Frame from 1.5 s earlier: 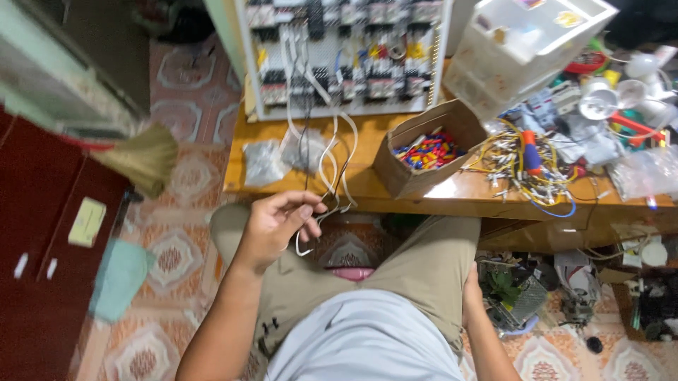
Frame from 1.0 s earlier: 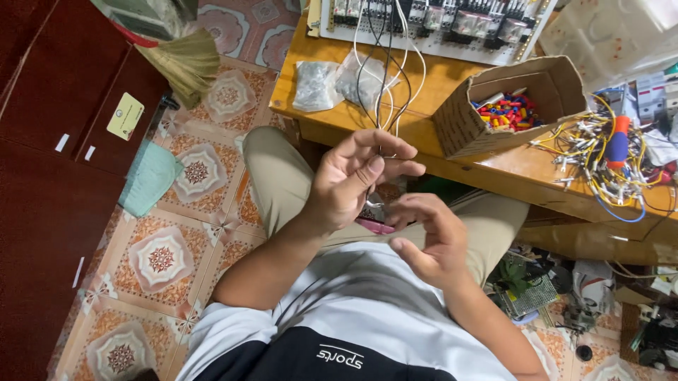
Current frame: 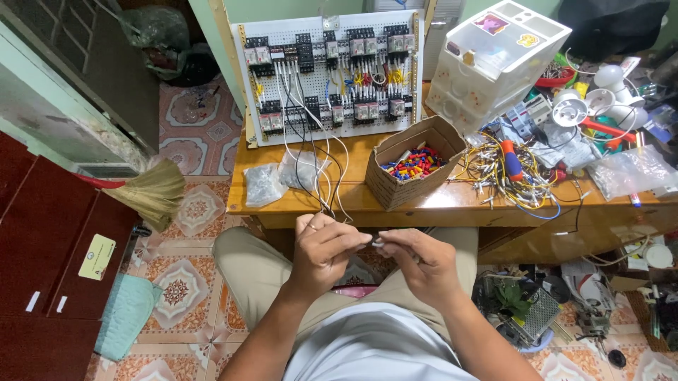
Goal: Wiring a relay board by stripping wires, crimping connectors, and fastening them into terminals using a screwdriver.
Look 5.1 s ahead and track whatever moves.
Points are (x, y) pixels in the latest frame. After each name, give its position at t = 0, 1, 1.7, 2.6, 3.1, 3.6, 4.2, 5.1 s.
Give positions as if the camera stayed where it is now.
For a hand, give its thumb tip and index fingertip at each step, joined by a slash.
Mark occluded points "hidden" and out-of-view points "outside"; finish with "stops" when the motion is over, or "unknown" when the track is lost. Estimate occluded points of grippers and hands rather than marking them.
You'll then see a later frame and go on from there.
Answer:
black wire: (339, 180) (324, 176) (365, 162) (317, 176) stops
white wire: (346, 159) (346, 159) (346, 159) (332, 156) (334, 169) (343, 172) (333, 175) (333, 165)
left hand: (365, 243)/(368, 242) (381, 253)/(377, 243) (311, 73)/(311, 75) (330, 221)/(335, 202) (367, 260)/(369, 253) (406, 298)/(409, 289) (398, 299)/(392, 295) (390, 264)/(382, 266)
right hand: (388, 243)/(381, 234) (399, 253)/(397, 250) (433, 254)/(431, 255) (355, 245)/(355, 226) (367, 267)/(361, 268) (423, 301)/(415, 297) (413, 291)/(414, 287) (400, 272)/(401, 267)

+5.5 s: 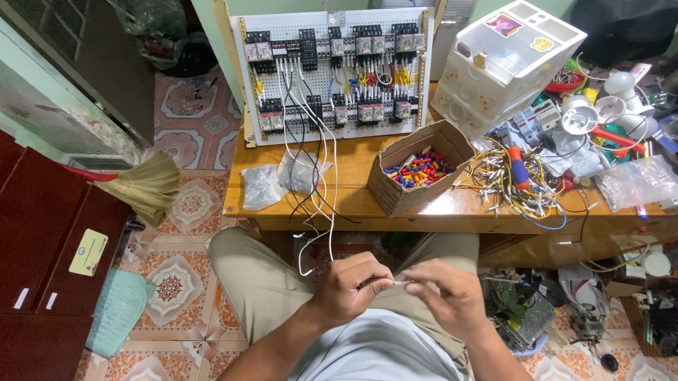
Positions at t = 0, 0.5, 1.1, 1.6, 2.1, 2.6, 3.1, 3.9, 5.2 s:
white wire: (336, 175) (340, 173) (345, 183) (433, 215) (437, 198) (424, 199) (428, 201) (342, 171) (342, 171)
left hand: (392, 281)/(389, 280) (423, 296)/(410, 289) (421, 290)/(419, 285) (364, 144)/(360, 141) (303, 74)/(293, 84) (304, 82)/(293, 64) (301, 85)/(314, 77) (355, 202)/(351, 161) (343, 249)/(351, 254)
right hand: (406, 289)/(405, 277) (440, 305)/(451, 295) (464, 312)/(470, 308) (636, 356)/(614, 365) (632, 344)/(624, 372) (604, 342)/(610, 358) (599, 348)/(610, 358) (433, 294)/(430, 280) (383, 325)/(374, 262)

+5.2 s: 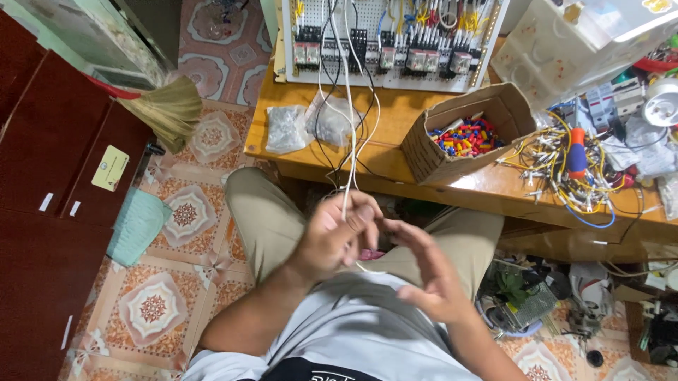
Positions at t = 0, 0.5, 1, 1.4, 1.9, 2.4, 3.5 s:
white wire: (353, 143) (360, 135) (357, 173) (361, 153) (362, 149) (367, 153) (370, 148)
left hand: (369, 209)/(376, 216) (385, 214)/(382, 220) (348, 196)/(320, 158) (416, 285)/(416, 277) (412, 274)/(410, 273) (418, 280)/(419, 283) (420, 283)/(417, 274)
right hand: (397, 293)/(398, 227) (380, 269)/(374, 254) (437, 275)/(420, 274) (432, 286)/(434, 276) (440, 285)/(431, 279) (447, 286)/(446, 286) (439, 290)/(436, 292)

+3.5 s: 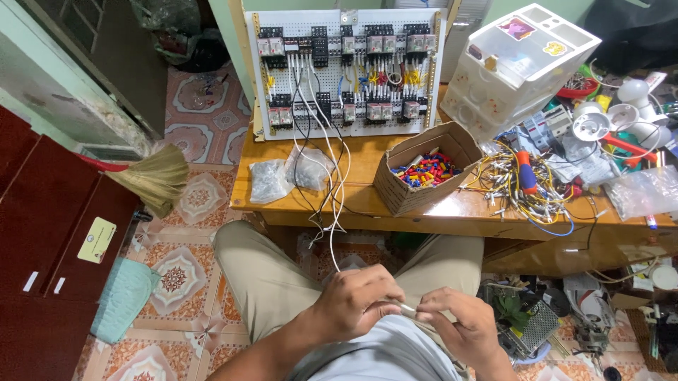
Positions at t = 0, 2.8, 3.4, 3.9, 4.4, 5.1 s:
white wire: (339, 188) (375, 192) (326, 174) stops
black wire: (331, 175) (331, 175) (329, 182) (342, 203) (343, 198) (341, 197)
left hand: (402, 307)/(398, 299) (300, 77)/(296, 71) (346, 233)/(350, 224) (367, 256)/(374, 245) (376, 258)/(374, 255) (381, 253)/(377, 254)
right hand: (421, 312)/(420, 315) outside (382, 316)/(400, 246) (366, 281)/(369, 271) (384, 276)/(385, 269) (392, 268)/(393, 269)

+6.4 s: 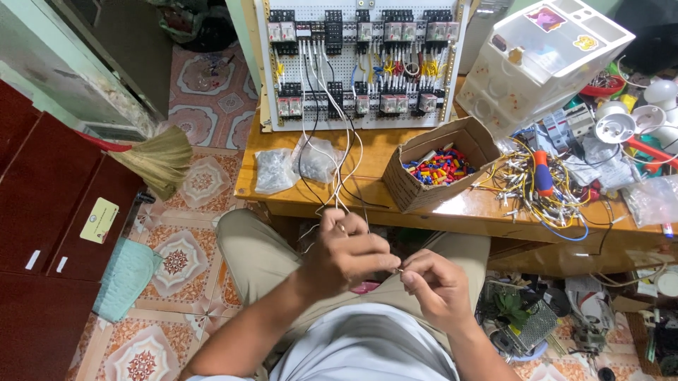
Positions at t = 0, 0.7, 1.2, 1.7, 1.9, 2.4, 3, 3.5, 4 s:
black wire: (355, 182) (363, 173) (369, 182) (374, 169) (374, 175) stops
black wire: (300, 163) (300, 163) (300, 163) (300, 163) (300, 163) (302, 160) (328, 167) (336, 161) (341, 159)
left hand: (385, 258)/(397, 260) (384, 206)/(386, 213) (316, 66)/(321, 55) (321, 162)/(324, 156) (330, 203)/(320, 183) (316, 207)/(313, 205) (361, 249)/(364, 238) (371, 254)/(378, 245) (377, 253)/(379, 248)
right hand: (406, 273)/(407, 282) (417, 273)/(421, 287) (412, 277)/(416, 290) (432, 247)/(426, 244) (412, 258)/(412, 244) (400, 274)/(399, 262) (388, 254)/(399, 216) (392, 263)/(396, 261) (382, 261)/(385, 254)

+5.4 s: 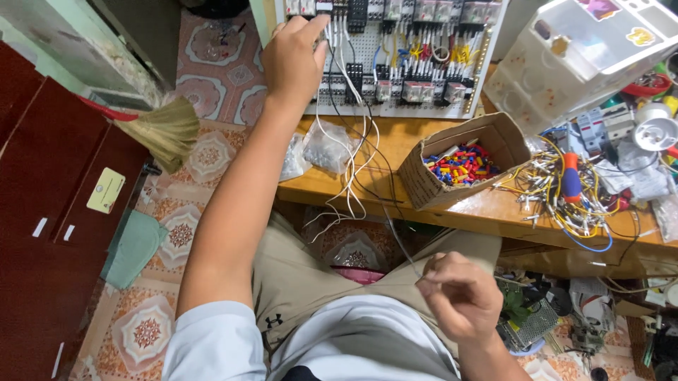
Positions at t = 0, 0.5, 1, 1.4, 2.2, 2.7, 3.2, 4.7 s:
white wire: (338, 142) (338, 144) (342, 161) (350, 171) (340, 183) (341, 183) (346, 185) (414, 224)
left hand: (322, 41)/(326, 18) (341, 206)/(345, 186) (348, 213)/(344, 207) (374, 267)/(375, 257) (416, 296)/(416, 294) (408, 281)/(407, 285) (424, 304)/(420, 287) (329, 71)/(328, 73)
right hand: (422, 282)/(431, 279) (400, 250)/(400, 240) (398, 266)/(397, 247) (390, 289)/(378, 294) (436, 296)/(434, 289) (433, 291)/(434, 290) (431, 299)/(426, 288) outside

